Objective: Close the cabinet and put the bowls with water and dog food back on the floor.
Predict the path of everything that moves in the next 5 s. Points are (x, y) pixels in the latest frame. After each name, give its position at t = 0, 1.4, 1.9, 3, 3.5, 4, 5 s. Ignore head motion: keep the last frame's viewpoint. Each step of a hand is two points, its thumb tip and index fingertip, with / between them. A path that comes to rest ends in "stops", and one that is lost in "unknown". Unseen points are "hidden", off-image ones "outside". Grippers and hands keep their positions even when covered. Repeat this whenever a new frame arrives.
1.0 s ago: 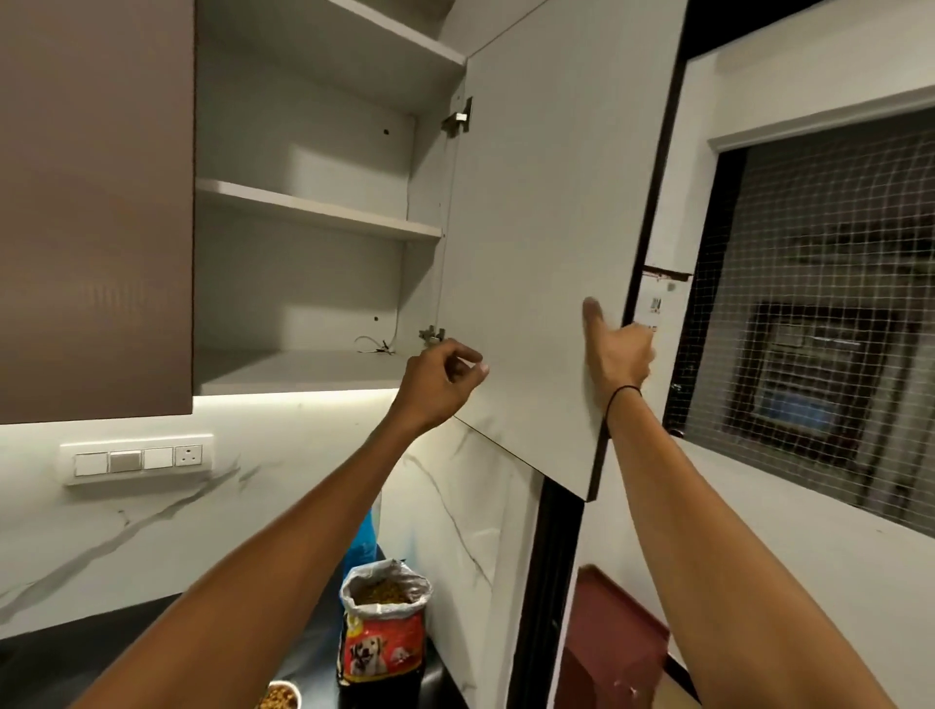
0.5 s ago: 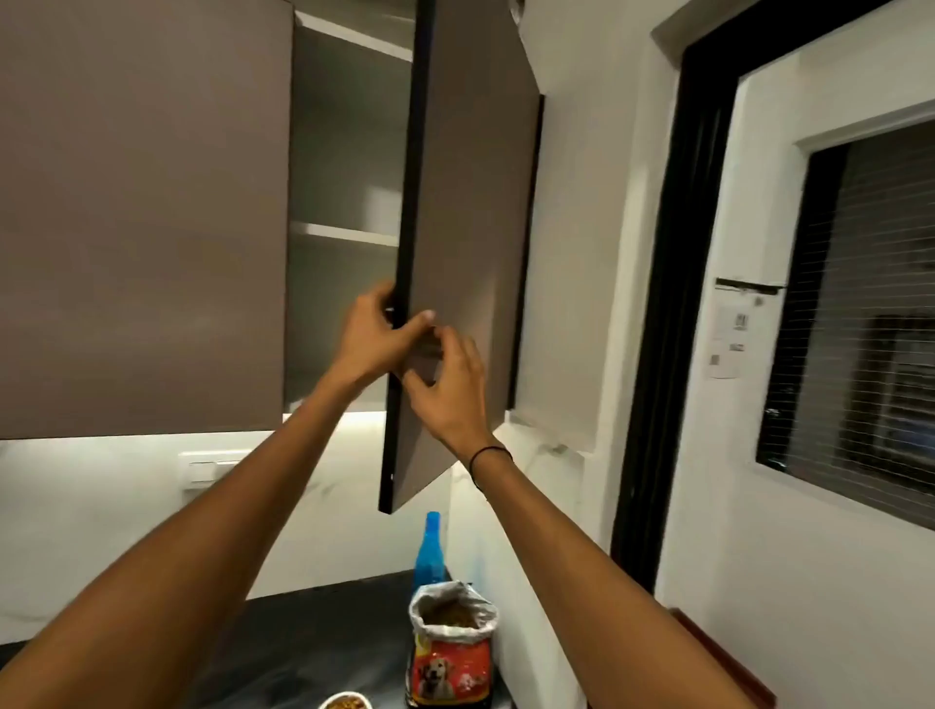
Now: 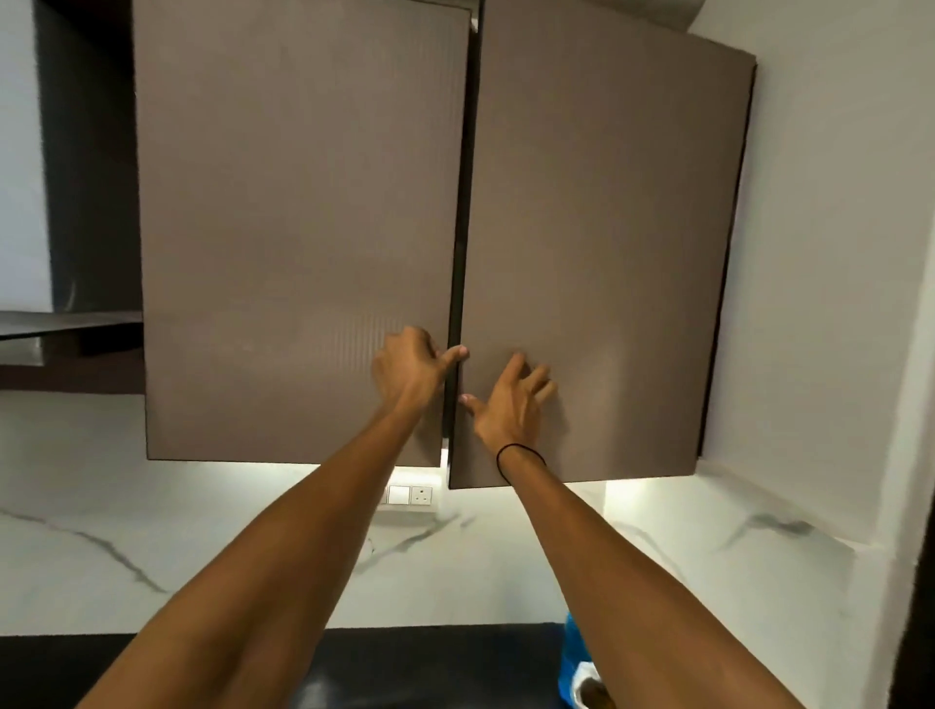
brown cabinet door: (599, 251) (564, 458) (564, 458) (564, 458) (564, 458) hidden hidden
left hand: (467, 344)/(437, 365) (424, 674)/(416, 681) outside outside outside outside outside
right hand: (462, 397)/(518, 360) (479, 692)/(499, 690) outside outside outside outside unknown

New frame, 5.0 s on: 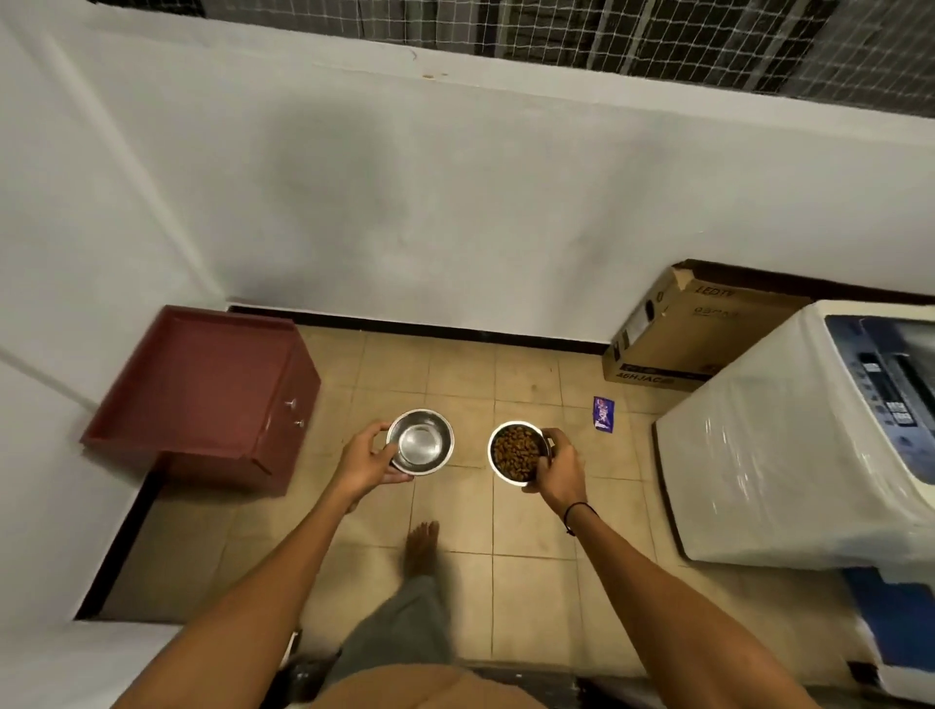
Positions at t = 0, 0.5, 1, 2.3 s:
steel bowl of water: (419, 441) (449, 328) (467, 333) (451, 403)
steel bowl of dog food: (517, 452) (522, 345) (519, 356) (487, 411)
left hand: (396, 450)/(398, 433) (425, 339)/(432, 325) (454, 340)/(452, 333) (445, 408)/(442, 400)
right hand: (549, 466)/(541, 437) (546, 348)/(539, 328) (538, 359)/(535, 341) (496, 408)/(496, 406)

